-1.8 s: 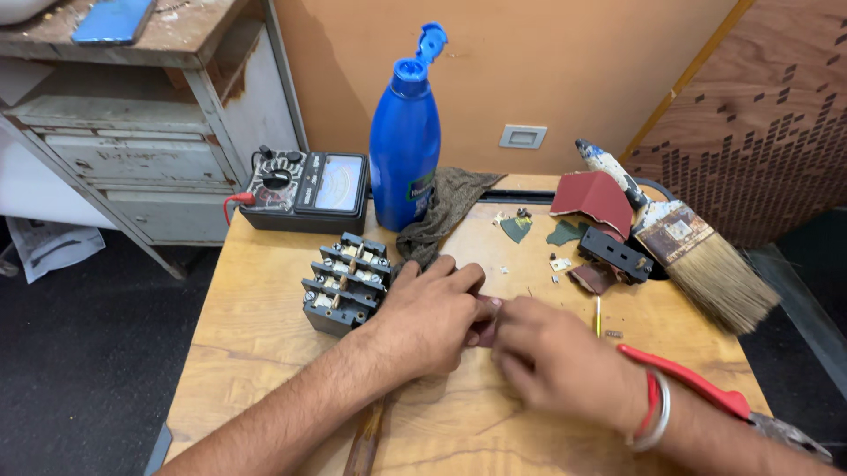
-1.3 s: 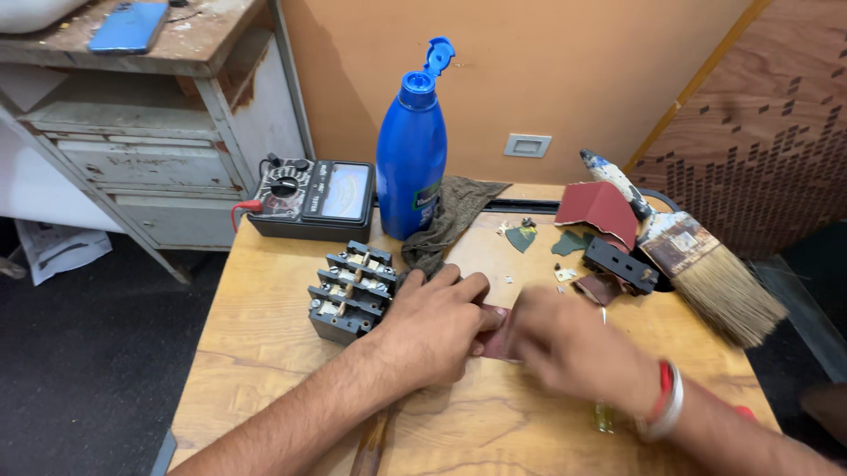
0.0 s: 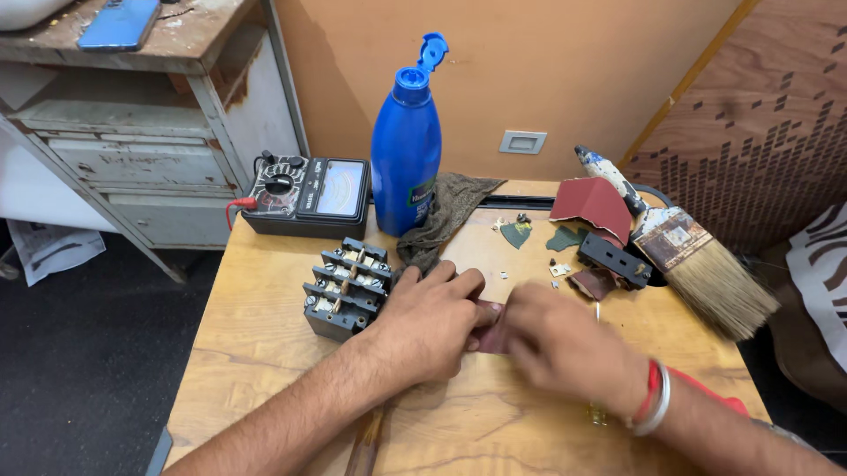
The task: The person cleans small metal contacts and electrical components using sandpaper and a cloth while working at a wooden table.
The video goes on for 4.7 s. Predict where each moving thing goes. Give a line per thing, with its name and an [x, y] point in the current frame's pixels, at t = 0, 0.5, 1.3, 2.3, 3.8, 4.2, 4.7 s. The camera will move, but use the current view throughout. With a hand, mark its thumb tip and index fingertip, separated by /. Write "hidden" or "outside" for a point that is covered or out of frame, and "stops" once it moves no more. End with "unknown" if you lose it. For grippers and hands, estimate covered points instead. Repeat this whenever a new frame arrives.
small folded maroon sandpaper piece: [492, 333] [487, 335] [494, 335] [527, 333] [537, 311] [533, 319] [590, 317]
small metal contact strip: hidden hidden hidden hidden hidden [520, 294] [538, 310]
left hand: [469, 349]/[482, 328] [472, 348]/[482, 329] [466, 354]/[494, 321] [527, 326]/[515, 319] [504, 297]/[511, 294] [510, 306]/[518, 296] [522, 319]/[522, 303]
right hand: [518, 347]/[512, 341] [505, 372]/[496, 361] [516, 340]/[516, 336] [558, 296]/[542, 307] [544, 314]/[551, 306] [550, 326]/[542, 298] [621, 321]/[588, 289]

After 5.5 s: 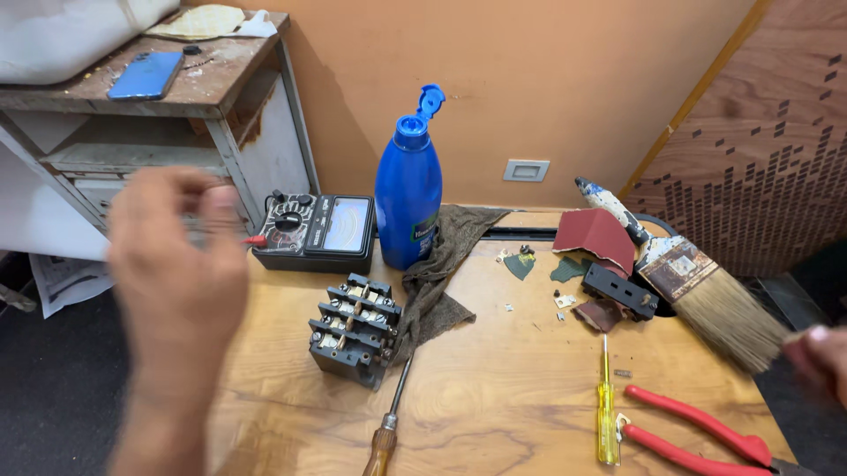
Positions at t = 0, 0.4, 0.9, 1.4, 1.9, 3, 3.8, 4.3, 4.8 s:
small folded maroon sandpaper piece: [802, 354] [761, 393] [785, 398] [697, 388] [550, 373] [518, 371] [534, 358] [546, 341] [567, 372]
left hand: [231, 203]/[218, 204] [242, 315]/[247, 325] [250, 323]/[252, 329] [250, 306]/[243, 299] [526, 365]/[523, 353] [508, 332]/[510, 324] [509, 360]/[521, 350] [512, 397]/[531, 382] [519, 356]/[511, 340]
right hand: [784, 332]/[766, 345] [761, 350]/[741, 356] [776, 351]/[757, 360] [778, 350]/[790, 364] [560, 333]/[544, 325] [539, 334]/[543, 326] [552, 320]/[551, 318] [556, 298]/[552, 311] [586, 328]/[583, 316]

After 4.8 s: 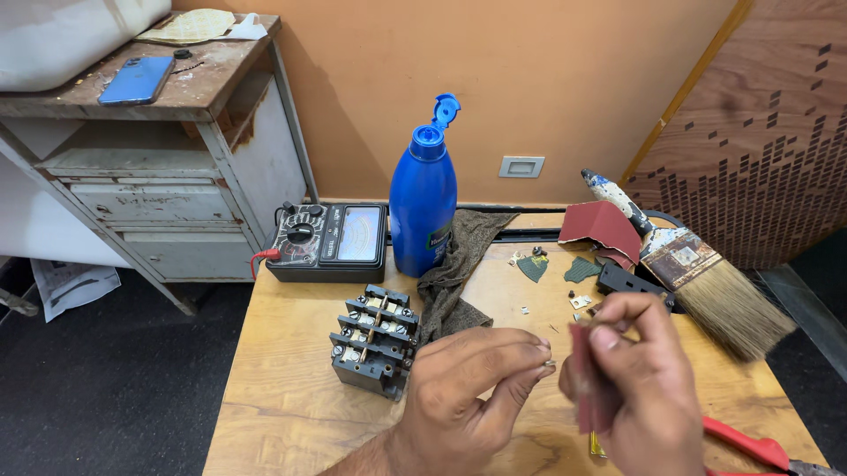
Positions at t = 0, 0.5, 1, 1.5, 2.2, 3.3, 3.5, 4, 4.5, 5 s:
small folded maroon sandpaper piece: [589, 379] [546, 396] [545, 385] [538, 392] [606, 349] [540, 395] [546, 384] [602, 392] [594, 400] [577, 402]
left hand: [543, 367]/[536, 351] [536, 370]/[533, 360] [533, 370]/[535, 358] [527, 362]/[529, 354] [544, 368]/[536, 353] [528, 380]/[535, 372] [526, 392]/[534, 379] [528, 372]/[518, 356] [530, 377]/[528, 358] [534, 376]/[535, 356]
right hand: [607, 334]/[603, 322] [564, 358]/[580, 346] [558, 338]/[570, 330] [554, 345]/[565, 334] [619, 301]/[612, 304] [548, 343]/[562, 345] [560, 344]/[570, 340] [586, 334]/[577, 322] [547, 385]/[553, 363] [567, 363]/[564, 350]

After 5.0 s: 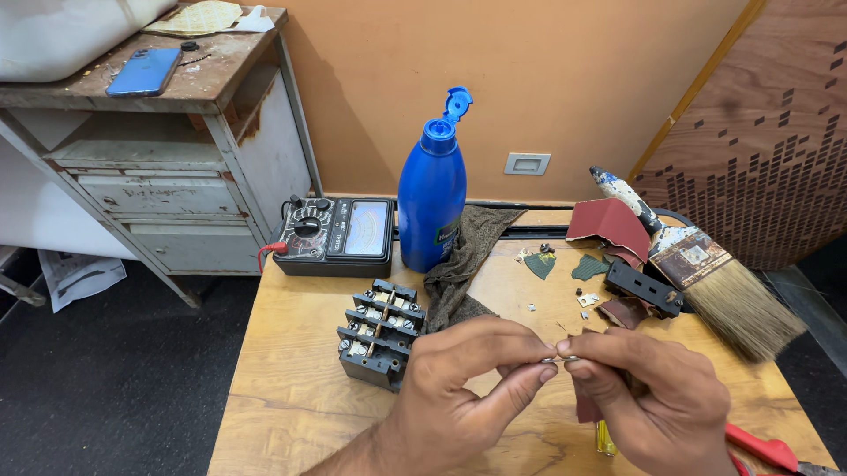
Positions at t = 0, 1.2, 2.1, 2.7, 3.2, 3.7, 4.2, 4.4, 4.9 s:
small folded maroon sandpaper piece: [588, 399] [551, 341] [579, 324] [617, 376] [563, 379] [556, 378] [553, 357] [587, 324] [598, 389]
left hand: [545, 373]/[547, 352] [549, 388]/[546, 370] [543, 376]/[544, 355] [547, 376]/[543, 346] [547, 381]/[547, 361] [546, 379]/[544, 363] [544, 376]/[545, 362] [547, 377]/[545, 361] [537, 367]/[539, 346]
right hand: [577, 360]/[574, 347] [566, 313]/[576, 299] [588, 286]/[583, 277] [574, 354]/[585, 339] [573, 341]/[592, 321] [577, 336]/[599, 324] [570, 326]/[588, 315] [584, 279]/[584, 279] [563, 363]/[569, 346]

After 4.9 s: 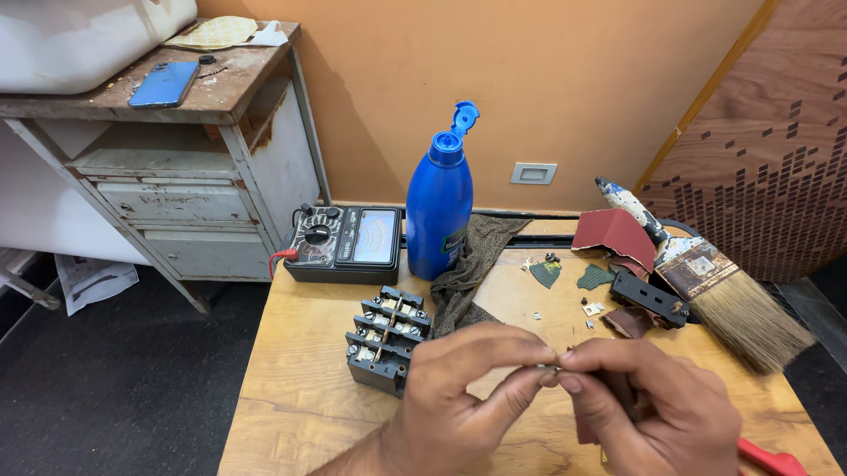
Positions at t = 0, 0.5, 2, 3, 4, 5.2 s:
small folded maroon sandpaper piece: [602, 399] [608, 401] [561, 366] [571, 347] [578, 393] [582, 383]
small metal contact strip: [551, 369] [556, 386] hidden hidden hidden hidden
left hand: [541, 376]/[543, 355] [533, 377]/[547, 381] [552, 361]/[553, 347] [563, 371]/[568, 359] [566, 380]/[573, 368] [543, 384]/[564, 376]
right hand: [567, 373]/[573, 356] [591, 380]/[573, 340] [575, 319]/[579, 322] [584, 306]/[587, 313] [592, 334]/[613, 337] [587, 328]/[607, 330]

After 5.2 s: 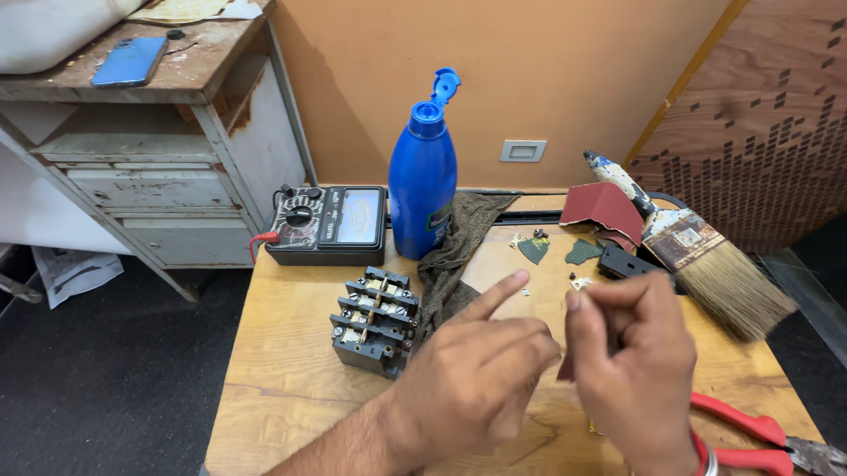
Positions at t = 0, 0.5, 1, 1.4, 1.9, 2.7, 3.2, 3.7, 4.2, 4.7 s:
small folded maroon sandpaper piece: [569, 357] [621, 287] [572, 340] [573, 326] [577, 355] [571, 368] [571, 359] [564, 352] [604, 376] [591, 379]
left hand: [529, 359]/[550, 350] [539, 343]/[545, 335] [539, 346]/[537, 333] [536, 345]/[533, 331] [537, 349]/[539, 333] [539, 349]/[539, 335] [540, 360]/[544, 341] [539, 362]/[544, 346] [529, 338]/[537, 328] [543, 359]/[541, 348]
right hand: [574, 303]/[595, 303] [620, 317]/[623, 250] [558, 354]/[573, 333] [582, 331]/[585, 301] [584, 311]/[573, 294] [574, 328]/[572, 310] [575, 325]/[579, 309] [571, 321]/[574, 307] [620, 322]/[619, 313] [601, 336]/[600, 321]

